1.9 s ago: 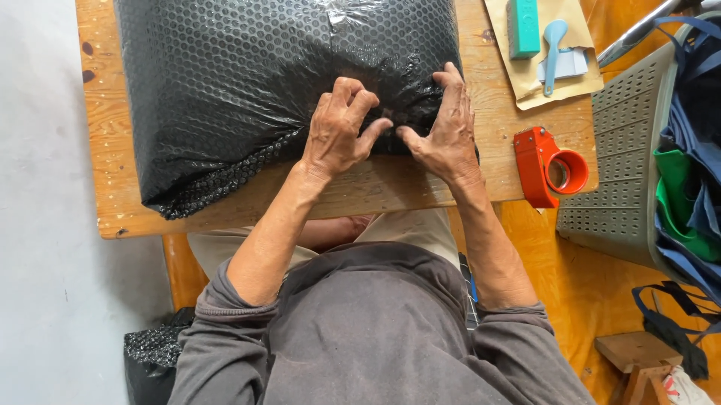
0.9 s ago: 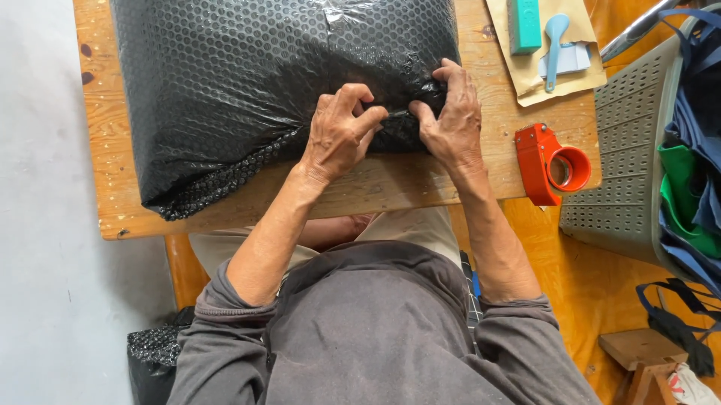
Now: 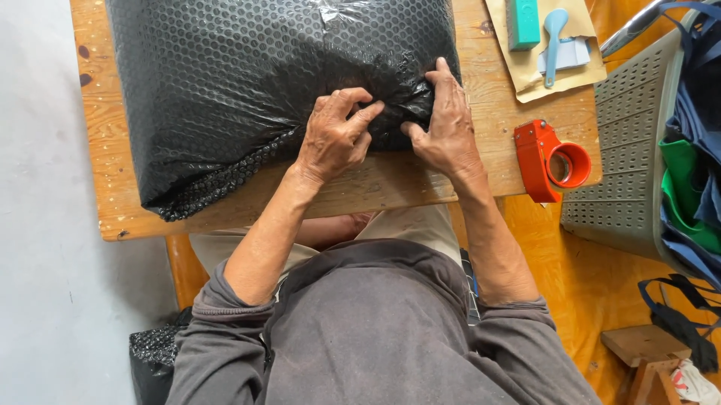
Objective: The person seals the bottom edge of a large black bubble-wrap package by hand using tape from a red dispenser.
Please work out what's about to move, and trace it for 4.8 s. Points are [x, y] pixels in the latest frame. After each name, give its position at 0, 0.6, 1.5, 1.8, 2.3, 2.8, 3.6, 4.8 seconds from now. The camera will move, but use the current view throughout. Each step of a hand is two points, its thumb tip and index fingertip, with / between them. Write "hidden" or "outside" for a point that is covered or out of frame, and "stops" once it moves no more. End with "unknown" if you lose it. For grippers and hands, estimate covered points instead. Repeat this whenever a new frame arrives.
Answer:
left hand: [359, 123]/[380, 105] [327, 119]/[340, 107] [117, 148]/[74, 157] [373, 154]/[371, 144] [428, 149]/[431, 152] [435, 155]/[439, 150] [433, 143]/[436, 144] [449, 150]/[441, 148]
right hand: [407, 127]/[428, 73] [449, 93]/[462, 77] [447, 108]/[436, 84] [464, 153]/[469, 142] [423, 169]/[436, 155] [443, 156]/[444, 156] [431, 160]/[442, 146] [444, 168]/[453, 164]

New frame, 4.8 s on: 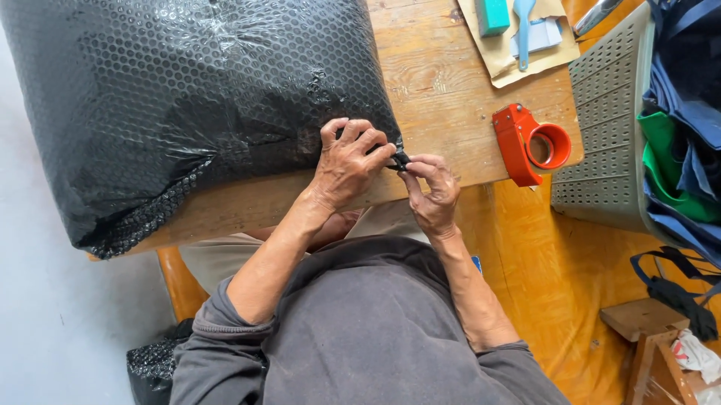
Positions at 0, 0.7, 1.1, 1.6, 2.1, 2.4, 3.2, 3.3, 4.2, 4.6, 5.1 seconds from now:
large black bubble-wrap package: [198, 96] [199, 95] [201, 96] [204, 96] [203, 115] stops
red tape dispenser: [527, 145] [527, 145] [527, 145] [529, 138] [473, 205] [388, 235] [360, 238] stops
left hand: [397, 153]/[391, 152] [400, 157]/[399, 158] [401, 155]/[402, 159] [408, 157]/[411, 161] [350, 203]/[371, 196] [323, 200]/[366, 193] [337, 210]/[339, 201] [334, 211]/[333, 201] [316, 204]/[305, 188] [308, 206]/[298, 191] [311, 207]/[297, 189]
right hand: [399, 170]/[407, 166] [403, 168]/[405, 169] [422, 165]/[436, 157] [500, 153]/[535, 149] [467, 210]/[470, 201] [391, 243]/[391, 237] [367, 269]/[376, 243] [365, 268]/[377, 243] [363, 267]/[377, 248] [363, 274]/[375, 251] [360, 266]/[374, 247]

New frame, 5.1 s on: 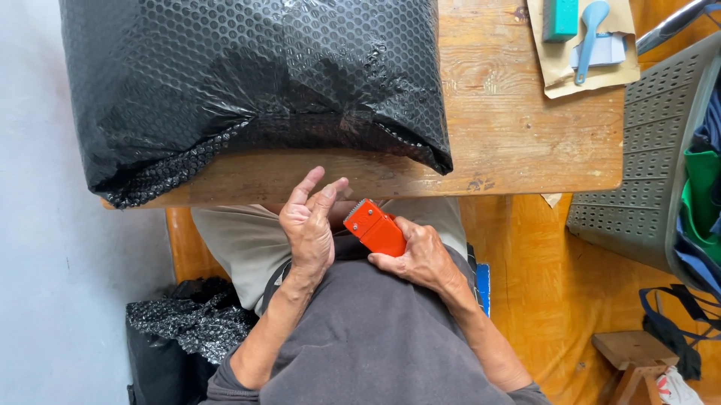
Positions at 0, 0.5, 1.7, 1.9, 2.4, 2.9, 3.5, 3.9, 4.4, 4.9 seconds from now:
large black bubble-wrap package: [254, 77] [254, 77] [254, 77] [254, 77] [254, 77] [255, 62] [255, 60] [252, 58] stops
red tape dispenser: [375, 230] [382, 224] [567, 159] stops
piece of clear tape: [341, 196] [384, 207] [415, 185] [411, 191] [431, 204] [472, 190] [432, 163] [433, 148] stops
left hand: [333, 188]/[320, 167] [391, 243]/[388, 222] [321, 221]/[390, 155] [339, 241]/[386, 160] [445, 246]/[430, 168] [419, 158]/[429, 149] [421, 152]/[425, 149] [422, 144]/[414, 149] [426, 147]/[414, 144] [419, 148]/[412, 153]
right hand: [371, 256]/[388, 239] [376, 252]/[385, 241] [421, 191]/[424, 172] [415, 193]/[417, 183] [438, 206]/[452, 206] [489, 189]/[531, 165] [420, 172]/[478, 170] [425, 160]/[475, 156] [427, 152]/[503, 129] [423, 138]/[508, 111]

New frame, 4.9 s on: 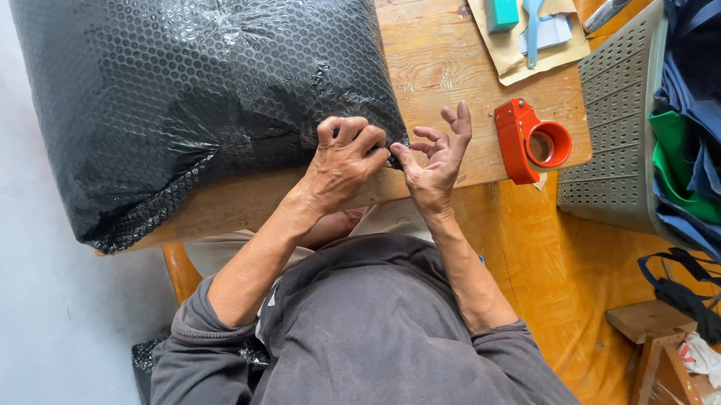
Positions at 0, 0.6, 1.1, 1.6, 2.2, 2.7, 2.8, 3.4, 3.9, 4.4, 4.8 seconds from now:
piece of clear tape: [402, 147] [399, 147] [395, 146] [400, 139] [389, 145] [393, 146] [393, 145] [396, 147] [393, 142] [395, 144] [388, 154]
left hand: [387, 153]/[381, 159] [387, 152]/[382, 161] [395, 144]/[379, 146] [382, 138]/[373, 140] [384, 136]/[374, 139] [385, 147]/[376, 141] [385, 145]/[376, 140] [384, 144]/[376, 140] [383, 143]/[378, 140] [386, 150]/[380, 156] [382, 154]/[379, 161]
right hand: [392, 143]/[466, 105] [390, 144]/[463, 106] [391, 156]/[458, 124] [403, 157]/[471, 126] [383, 159]/[442, 124] [383, 155]/[438, 130] [382, 156]/[437, 130] [384, 158]/[440, 131] [405, 142]/[409, 137] [409, 143]/[413, 144] [395, 149]/[410, 147]

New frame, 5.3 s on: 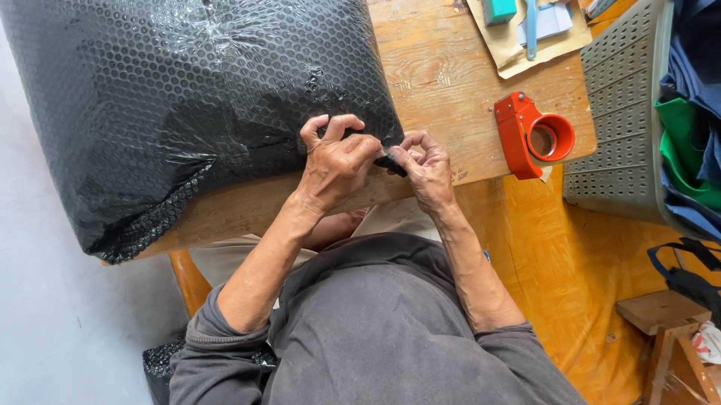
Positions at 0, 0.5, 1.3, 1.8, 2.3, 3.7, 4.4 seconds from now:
left hand: [379, 145]/[375, 152] [382, 143]/[373, 146] [376, 145]/[368, 124] [365, 148]/[338, 149] [382, 142]/[364, 140] [392, 149]/[371, 142] [395, 148]/[373, 142]
right hand: [397, 151]/[406, 153] [392, 154]/[400, 152] [384, 141]/[397, 134] [385, 130]/[391, 129] [377, 135]/[394, 131] [395, 144]/[395, 149] [382, 134]/[396, 123]

